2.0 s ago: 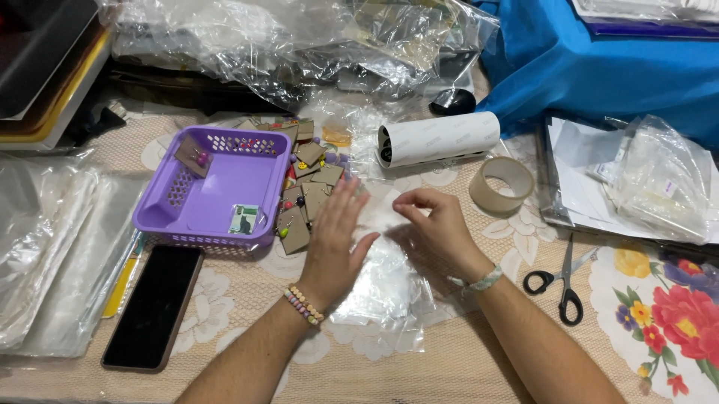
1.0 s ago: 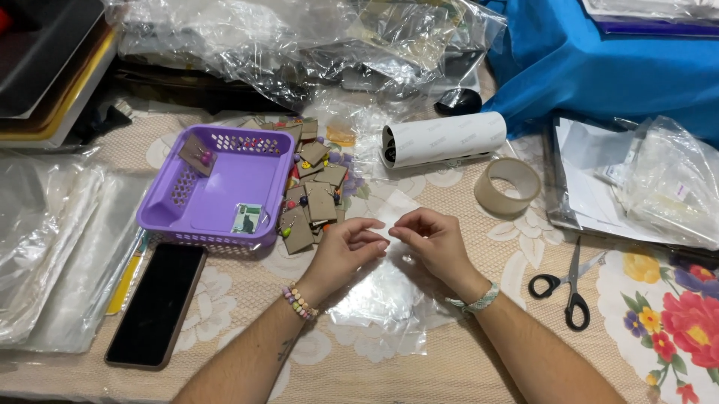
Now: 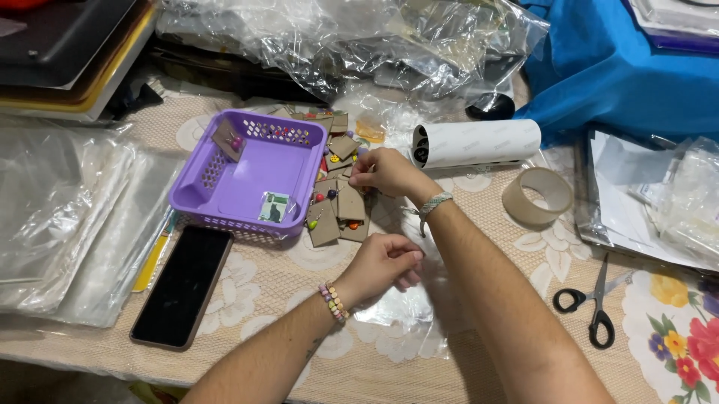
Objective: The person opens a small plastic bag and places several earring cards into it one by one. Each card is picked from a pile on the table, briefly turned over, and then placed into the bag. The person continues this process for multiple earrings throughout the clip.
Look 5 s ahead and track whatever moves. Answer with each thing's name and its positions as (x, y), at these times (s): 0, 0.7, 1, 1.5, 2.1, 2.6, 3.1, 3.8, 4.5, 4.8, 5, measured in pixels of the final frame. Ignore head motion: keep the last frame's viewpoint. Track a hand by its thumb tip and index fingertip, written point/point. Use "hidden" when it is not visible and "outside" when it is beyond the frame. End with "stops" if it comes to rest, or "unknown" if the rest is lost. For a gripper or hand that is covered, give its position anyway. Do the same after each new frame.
brown earring card with dark bead earrings: (351, 202) (353, 213) (353, 218) (359, 205) (442, 215) (457, 217) (449, 234) (451, 238) (460, 244) (455, 242) (445, 242)
left hand: (422, 256)/(425, 255) (420, 251)/(425, 256) (421, 252)/(425, 255) (425, 258)/(429, 254) (416, 242)/(421, 240) (421, 241)/(419, 237) (424, 246)/(426, 239) (425, 249)/(420, 241) stops
right hand: (351, 184)/(353, 181) (353, 200)/(356, 191) (352, 208)/(356, 198) (371, 202)/(372, 195) (461, 219)/(457, 209) (476, 219)/(479, 214) (467, 235)/(471, 231) (473, 241)/(475, 236) (486, 245)/(488, 243) (480, 243)/(483, 242) (465, 245)/(469, 243)

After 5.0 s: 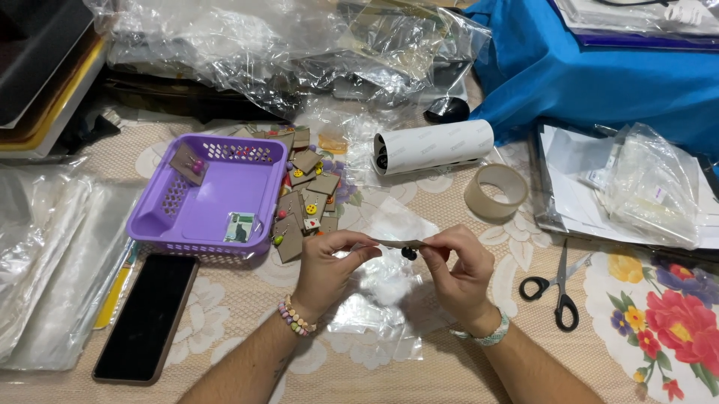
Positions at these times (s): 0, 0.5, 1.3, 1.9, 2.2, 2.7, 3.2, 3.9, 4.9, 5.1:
brown earring card with dark bead earrings: (401, 244) (402, 245) (395, 243) (394, 248) (394, 246) (396, 241) (390, 251) (388, 272) (383, 262) (383, 263)
small clear plastic bag: (389, 257) (389, 261) (388, 264) (388, 265) (388, 264) (392, 261) (387, 262) (386, 275) (382, 268) (382, 267)
left hand: (383, 249)/(378, 243) (387, 256)/(386, 245) (390, 263)/(382, 234) (387, 263)/(386, 246) (384, 265)/(382, 254) (389, 268)/(386, 264) (385, 255)/(375, 252) (385, 296)/(407, 250) (383, 284)/(393, 241) (385, 286)/(396, 246)
right hand: (422, 245)/(426, 242) (425, 241)/(422, 235) (393, 246)/(392, 234) (389, 247)/(385, 242) (392, 244)/(388, 243) (395, 239)/(392, 239) (389, 247)/(387, 241) (399, 271)/(397, 265) (402, 260)/(400, 265) (401, 259)/(396, 259)

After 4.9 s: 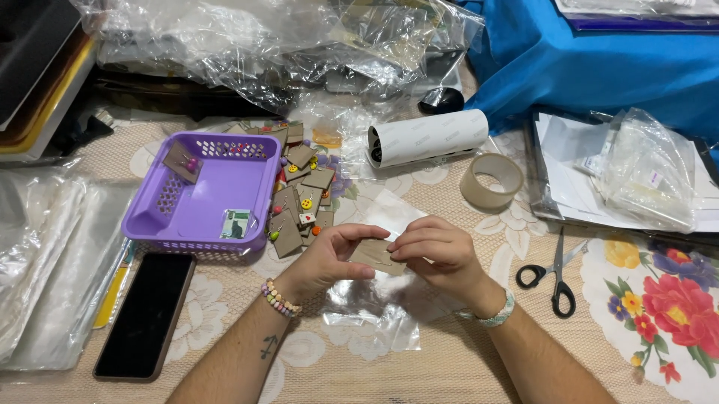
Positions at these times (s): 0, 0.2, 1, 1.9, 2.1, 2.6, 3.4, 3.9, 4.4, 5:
brown earring card with dark bead earrings: (377, 256) (377, 256) (376, 260) (390, 238) (389, 241) (377, 245) (378, 248) (376, 247) (383, 246) (382, 248)
small clear plastic bag: (376, 261) (376, 261) (375, 264) (385, 246) (386, 248) (377, 250) (377, 251) (375, 250) (382, 249) (381, 250)
left hand: (377, 277)/(388, 234) (380, 280)/(390, 239) (383, 282)/(397, 244) (382, 245)/(392, 239) (379, 241)/(392, 236) (387, 266)/(394, 247) (383, 260)/(386, 229) (377, 255)/(377, 217) (379, 249)/(384, 234) (380, 250)/(385, 240)
right hand: (396, 253)/(394, 258) (395, 252)/(389, 252) (386, 259)/(388, 254) (387, 241)/(392, 225) (386, 244)/(392, 230) (389, 242)/(392, 234) (395, 244)/(397, 246) (395, 247)/(398, 252) (399, 242)/(397, 244) (394, 243)/(392, 242)

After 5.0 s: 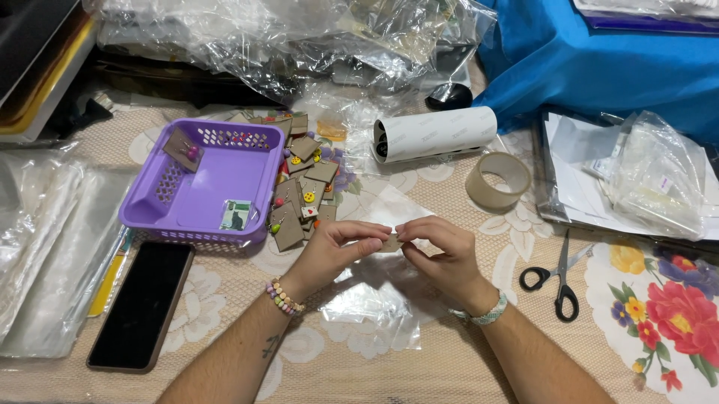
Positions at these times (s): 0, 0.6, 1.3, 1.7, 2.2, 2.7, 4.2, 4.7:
left hand: (384, 246)/(389, 235) (385, 241)/(386, 243) (378, 231)/(385, 241) (378, 230)/(385, 240) (384, 238)/(392, 230) (389, 254)/(394, 236) (389, 249)/(383, 231) (386, 247)/(381, 230)
right hand: (398, 239)/(397, 238) (398, 246)/(398, 247) (401, 247)/(398, 250) (400, 249)/(396, 252) (396, 240)/(393, 238) (398, 234)/(398, 223) (388, 237)/(392, 227) (391, 238)/(404, 221)

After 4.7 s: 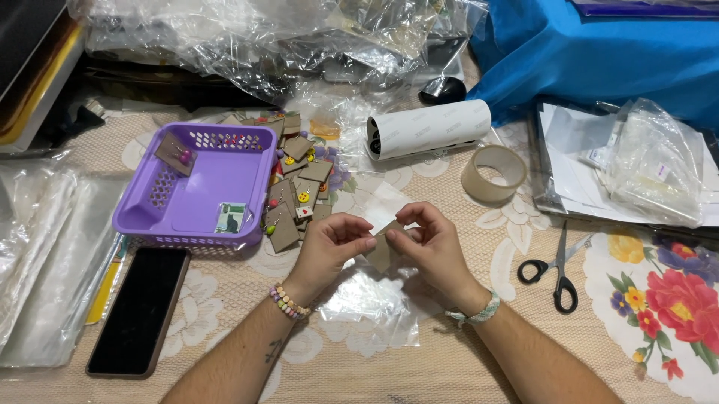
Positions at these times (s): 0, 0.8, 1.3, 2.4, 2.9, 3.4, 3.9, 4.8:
brown earring card with dark bead earrings: (381, 248) (375, 257) (364, 261) (381, 232) (383, 239) (375, 227) (372, 238) (371, 236)
small clear plastic bag: (381, 248) (375, 257) (365, 261) (383, 235) (385, 241) (379, 231) (373, 240) (371, 238)
left hand: (381, 245)/(375, 228) (380, 243)/(374, 228) (379, 241)/(375, 232) (382, 249)/(386, 238) (379, 256)/(386, 239) (373, 240)/(378, 228) (384, 247)/(388, 238) (381, 247)/(381, 235)
right hand: (386, 236)/(399, 218) (384, 235)/(379, 227) (383, 254)/(380, 252) (395, 227)/(399, 217) (400, 241)/(398, 225) (409, 226)/(401, 207) (386, 235)/(383, 234) (376, 247)/(385, 214)

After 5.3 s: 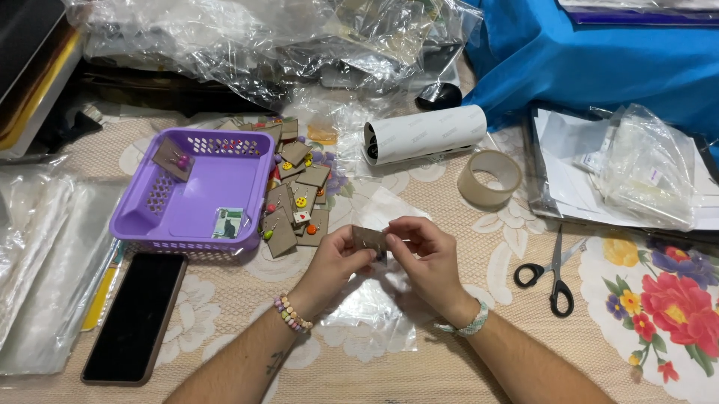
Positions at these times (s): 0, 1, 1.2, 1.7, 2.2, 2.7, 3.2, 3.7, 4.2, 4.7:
brown earring card with dark bead earrings: (370, 240) (366, 239) (365, 238) (360, 239) (362, 239) (376, 221) (362, 234) (368, 231) (368, 237) (370, 245)
small clear plastic bag: (370, 244) (366, 243) (365, 241) (361, 243) (363, 242) (376, 226) (361, 236) (368, 234) (368, 240) (370, 247)
left hand: (379, 253)/(379, 241) (368, 225)/(380, 225) (363, 221)/(379, 223) (350, 216)/(363, 217) (357, 220)/(367, 221) (369, 233)/(373, 226) (365, 251)/(361, 216) (373, 244)/(372, 231) (358, 222)/(367, 220) (373, 237)/(367, 219)
right hand: (388, 237)/(391, 223) (382, 236)/(382, 229) (367, 253)/(373, 230) (374, 244)/(377, 244) (372, 241)/(375, 232) (393, 222)/(387, 220) (373, 245)/(374, 238) (391, 230)/(387, 225) (384, 232)/(380, 230) (382, 235)/(376, 232)

